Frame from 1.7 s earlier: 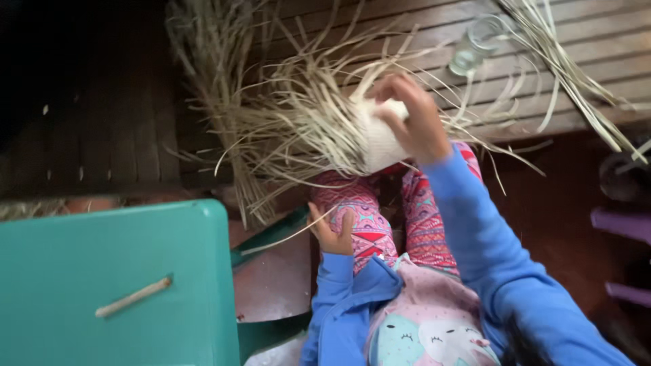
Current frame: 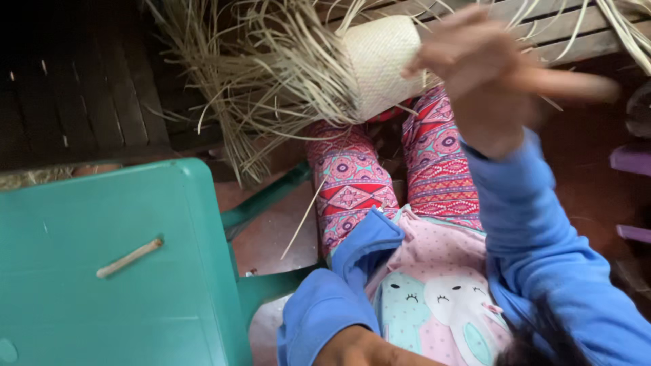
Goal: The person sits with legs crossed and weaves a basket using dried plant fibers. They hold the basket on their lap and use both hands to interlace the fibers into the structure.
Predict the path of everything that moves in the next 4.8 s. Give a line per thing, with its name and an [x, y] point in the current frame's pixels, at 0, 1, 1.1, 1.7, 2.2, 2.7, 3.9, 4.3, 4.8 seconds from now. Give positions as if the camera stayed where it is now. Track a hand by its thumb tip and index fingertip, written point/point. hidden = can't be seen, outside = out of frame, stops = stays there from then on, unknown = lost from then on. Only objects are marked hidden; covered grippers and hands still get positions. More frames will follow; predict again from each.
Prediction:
partly woven straw basket: [374, 67] [360, 72] [363, 72] [370, 69] [367, 69] [363, 72] outside [384, 27] [383, 69]
left hand: [378, 317]/[416, 293] [369, 160]/[358, 144] [352, 141]/[343, 136] [310, 99]/[297, 91] [316, 96]/[307, 95] [313, 100]/[309, 99] [283, 74]/[282, 65] [303, 82]/[293, 73] [310, 104]/[297, 98]
right hand: [477, 108]/[468, 46] [351, 89]/[368, 48] [346, 72]/[370, 45] [354, 114]/[354, 35] [351, 102]/[358, 41] [351, 22]/[369, 12] outside [419, 36]/outside [404, 70]/[418, 55]

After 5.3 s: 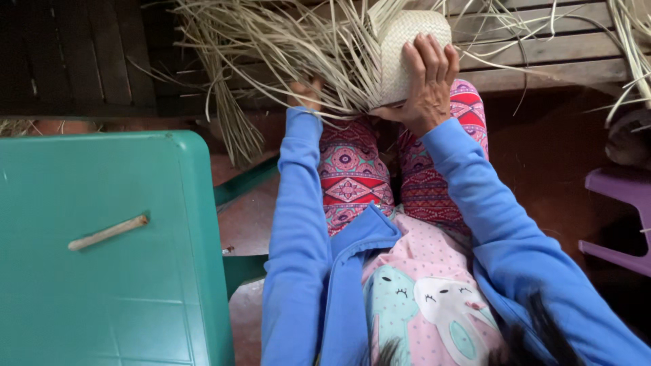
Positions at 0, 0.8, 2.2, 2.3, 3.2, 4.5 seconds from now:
left hand: [321, 77]/[316, 80] [318, 83]/[311, 88] [310, 123]/[296, 115] [306, 131]/[291, 123] [382, 150]/[370, 144] [387, 145]/[375, 141]
right hand: [367, 113]/[408, 45] [406, 32]/[429, 24] [441, 70]/[449, 66] stops

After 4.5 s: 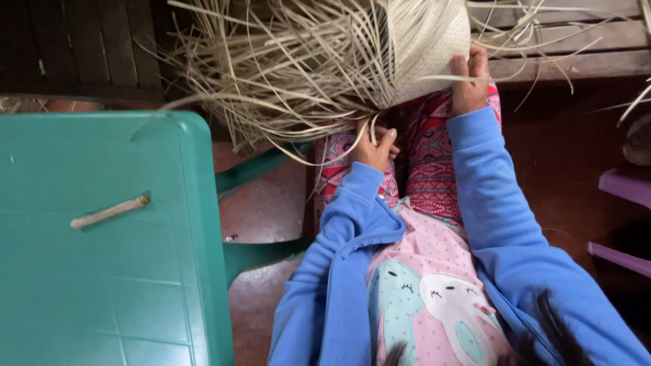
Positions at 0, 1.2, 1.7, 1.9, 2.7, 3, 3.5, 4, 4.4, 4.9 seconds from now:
partly woven straw basket: [417, 49] [424, 33] stops
left hand: [394, 132]/[382, 127] [396, 53]/[377, 60] [359, 83]/[382, 46] [397, 87]/[391, 71] [394, 82]/[390, 68] [397, 78]/[392, 74] [393, 73]/[387, 69] [394, 72]/[388, 70] [396, 74]/[389, 67] [396, 74]/[393, 72]
right hand: [458, 56]/[460, 52] [394, 89]/[416, 70] [406, 87]/[416, 72] [405, 84]/[416, 75] [386, 66]/[394, 61] [403, 80]/[415, 74] [416, 61]/[421, 59] [404, 78]/[414, 74] [406, 83]/[396, 85] [412, 55]/[421, 53]

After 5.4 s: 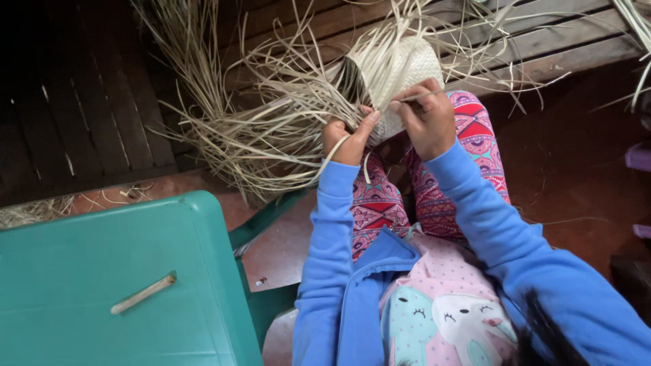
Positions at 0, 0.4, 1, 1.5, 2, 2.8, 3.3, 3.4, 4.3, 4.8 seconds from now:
left hand: [376, 114]/[370, 114] [374, 112]/[368, 108] [379, 116]/[374, 107] [375, 110]/[369, 109] [372, 108]/[368, 104] [376, 107]/[371, 102] [374, 106]/[370, 108] [376, 104]/[370, 106] [376, 101]/[364, 98] [375, 97]/[357, 96]
right hand: [391, 102]/[396, 97] [387, 115]/[392, 110] [371, 99]/[375, 96] [383, 113]/[384, 110] [384, 125]/[385, 113] [379, 94]/[380, 91] [433, 61]/[447, 44] [397, 107]/[401, 86] [376, 98]/[386, 85] [372, 95]/[399, 54]

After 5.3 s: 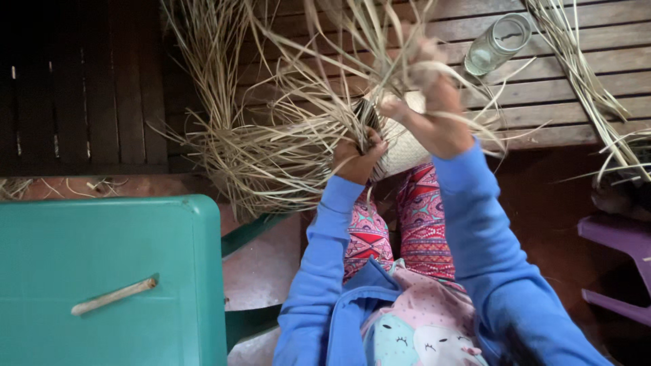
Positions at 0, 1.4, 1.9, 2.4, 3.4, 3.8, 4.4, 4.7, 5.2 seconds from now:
partly woven straw basket: [399, 134] [415, 119] [393, 141] [394, 136] [400, 124] stops
left hand: [382, 145]/[376, 144] [382, 152]/[374, 146] [376, 144]/[366, 136] [375, 141]/[365, 132] [388, 139]/[380, 131] [388, 138]/[381, 131] [382, 140]/[374, 137] [383, 135]/[371, 134] [382, 136]/[378, 131]
right hand: [383, 103]/[388, 83] [323, 240]/[293, 227] unknown

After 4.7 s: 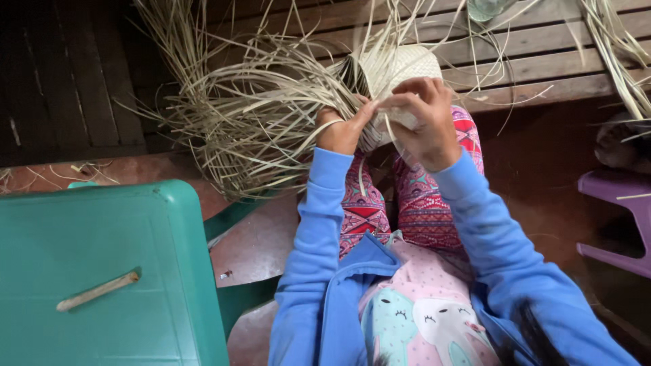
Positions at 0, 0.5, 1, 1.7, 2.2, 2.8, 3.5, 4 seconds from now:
right hand: [388, 113]/[382, 104] [393, 83]/[396, 65] [383, 103]/[393, 103] [365, 81]/[361, 76] [369, 109]/[382, 94] [373, 94]/[391, 78] [368, 102]/[384, 77] [375, 108]/[372, 104]

